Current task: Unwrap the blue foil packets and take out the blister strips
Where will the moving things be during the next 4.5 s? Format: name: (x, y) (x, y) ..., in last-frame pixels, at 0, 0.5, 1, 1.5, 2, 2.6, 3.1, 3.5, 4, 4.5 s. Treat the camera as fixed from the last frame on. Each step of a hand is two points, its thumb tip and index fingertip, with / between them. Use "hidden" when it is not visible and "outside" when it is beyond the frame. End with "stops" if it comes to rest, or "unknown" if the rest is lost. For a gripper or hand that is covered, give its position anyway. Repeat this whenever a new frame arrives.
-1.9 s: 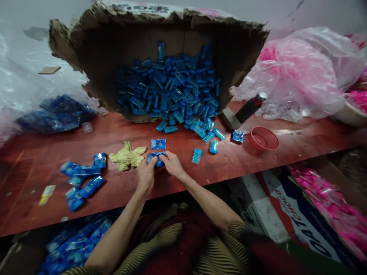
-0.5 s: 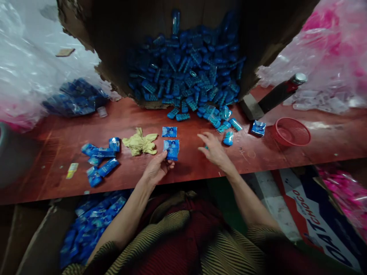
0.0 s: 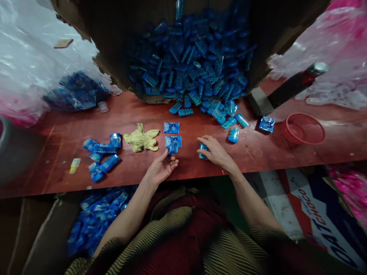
blue dotted blister pack: (203, 150) (195, 154) (194, 148) (189, 154) (187, 154) (179, 154) (176, 154) (175, 157) (176, 157) (180, 155)
left hand: (168, 150)/(169, 154) (168, 150)/(168, 156) (166, 149)/(168, 156) (167, 150)/(170, 155) (171, 150)/(170, 153) (172, 146)/(172, 146) (173, 147)/(176, 145) (173, 149)/(178, 145) (175, 153)/(178, 146) (178, 150)/(184, 149)
right hand: (199, 150)/(196, 140) (197, 157)/(196, 149) (192, 151)/(195, 147) (185, 157)/(188, 150) (184, 158)/(186, 150) (181, 158)/(178, 148) (175, 161)/(179, 139) (172, 171)/(172, 136) (172, 170)/(171, 137) (173, 163)/(177, 134)

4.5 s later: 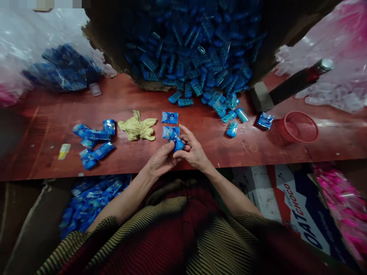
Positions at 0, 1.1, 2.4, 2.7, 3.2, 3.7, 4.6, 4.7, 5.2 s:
yellow cloth: (137, 127) (134, 121) (145, 115) (145, 116) (143, 121) stops
blue foil sleeve: (177, 143) (125, 129) (121, 132) stops
blue dotted blister pack: (178, 145) (125, 129) (120, 134) stops
blue foil sleeve: (170, 133) (170, 133) (170, 133) (171, 139) (170, 139) (167, 146) (154, 153) (156, 151) (172, 143)
left hand: (176, 140)/(182, 140) (140, 132)/(127, 120) (154, 126)/(150, 119) (151, 123)/(149, 117) (169, 143)/(168, 141) (172, 145)/(171, 146) (162, 149)/(160, 151) (163, 148)/(161, 150) (177, 138)/(173, 138)
right hand: (171, 153)/(177, 124) (127, 118)/(134, 121) (172, 135)/(170, 129) (176, 139)/(175, 130) (177, 142)/(175, 136) (175, 133)/(173, 136) (175, 139)/(177, 132) (177, 136)/(181, 127) (178, 135)/(179, 144)

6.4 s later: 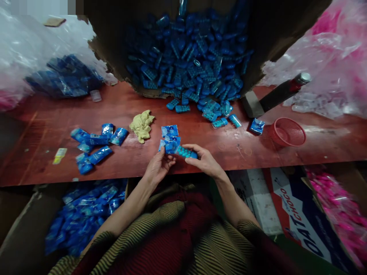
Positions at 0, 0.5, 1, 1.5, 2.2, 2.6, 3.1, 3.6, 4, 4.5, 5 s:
blue foil sleeve: (167, 147) (168, 147) (168, 148) (167, 150) (167, 150) (168, 152) (164, 152) (169, 153) (172, 154) (176, 153) (175, 154)
blue dotted blister pack: (186, 153) (184, 153) (183, 156) (183, 157) (183, 159) (185, 159) (173, 160) (176, 162) (178, 161) stops
left hand: (165, 145)/(168, 151) (164, 146)/(168, 152) (165, 146)/(169, 148) (164, 145)/(166, 147) (163, 145)/(166, 147) (165, 149)/(169, 148) (170, 150)/(170, 151) (173, 155)/(177, 152) (177, 157)/(182, 149) (179, 161)/(185, 157) (182, 161)/(186, 157)
right hand: (185, 160)/(181, 147) (182, 160)/(177, 146) (184, 162)/(176, 150) (182, 165)/(176, 149) (184, 167)/(177, 153) (184, 166)/(177, 153) (173, 165)/(168, 153) (180, 169)/(178, 144) (181, 170)/(179, 143) (182, 174)/(177, 144) (182, 168)/(178, 146)

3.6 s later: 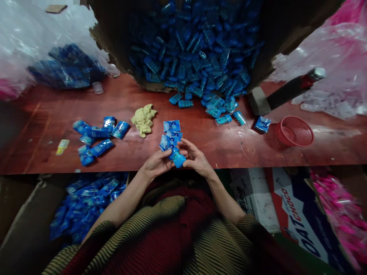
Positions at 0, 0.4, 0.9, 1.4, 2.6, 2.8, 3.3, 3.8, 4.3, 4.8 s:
blue foil sleeve: (170, 148) (173, 149) (177, 149) (176, 149) (177, 150) (177, 151) (177, 152) (175, 152) (112, 135) (112, 135)
blue dotted blister pack: (177, 157) (179, 157) (180, 156) (180, 155) (182, 156) (182, 156) (181, 155) (178, 154) (113, 136) (113, 136)
left hand: (174, 150)/(179, 147) (178, 153)/(184, 145) (180, 157)/(187, 153) (183, 156)/(187, 153) (184, 157)/(189, 152) (187, 157)/(190, 155) (188, 155)/(191, 154) (181, 152)/(188, 152) (121, 138)/(130, 137) (151, 136)/(147, 127)
right hand: (181, 164)/(179, 139) (181, 165)/(181, 139) (183, 170)/(179, 139) (183, 164)/(180, 141) (186, 167)/(181, 140) (188, 165)/(181, 142) (187, 162)/(181, 143) (180, 159)/(176, 144) (153, 141)/(156, 125) (158, 137)/(155, 132)

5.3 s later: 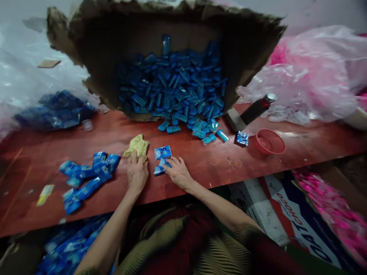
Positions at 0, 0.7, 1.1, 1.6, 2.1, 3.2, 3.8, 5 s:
blue foil sleeve: (160, 169) (160, 169) (160, 169) (160, 169) (160, 169) (162, 172) (163, 173) (163, 178)
left hand: (146, 159)/(147, 156) (169, 117)/(162, 110) (173, 115)/(166, 109) (185, 134)/(187, 129) (157, 168)/(156, 159) (161, 175)/(162, 175) stops
right hand: (166, 170)/(161, 167) (201, 123)/(204, 117) (194, 104)/(196, 99) (191, 120)/(189, 115) (168, 169)/(166, 164) (163, 173)/(167, 177) (166, 172)/(168, 176) (167, 172)/(165, 167)

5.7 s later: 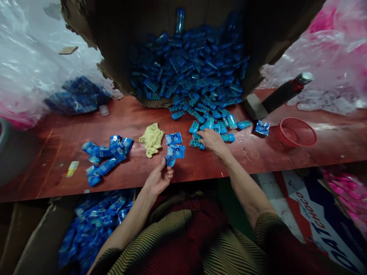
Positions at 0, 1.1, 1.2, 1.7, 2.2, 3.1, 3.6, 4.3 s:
blue dotted blister pack: (197, 144) (186, 162) (186, 162) (187, 164) (187, 164) (186, 165) (186, 165) (178, 165)
left hand: (166, 158)/(167, 163) (166, 156)/(168, 161) (166, 156)/(168, 162) (166, 158)/(169, 163) (166, 158)/(169, 163) (166, 159)/(167, 160) (170, 157)/(170, 159) (172, 156)/(173, 156)
right hand: (199, 139)/(196, 134) (184, 167)/(182, 159) (184, 167)/(182, 159) (184, 169)/(182, 159) (185, 169)/(182, 159) (183, 170)/(182, 159) (180, 169)/(180, 158) (180, 169)/(179, 159)

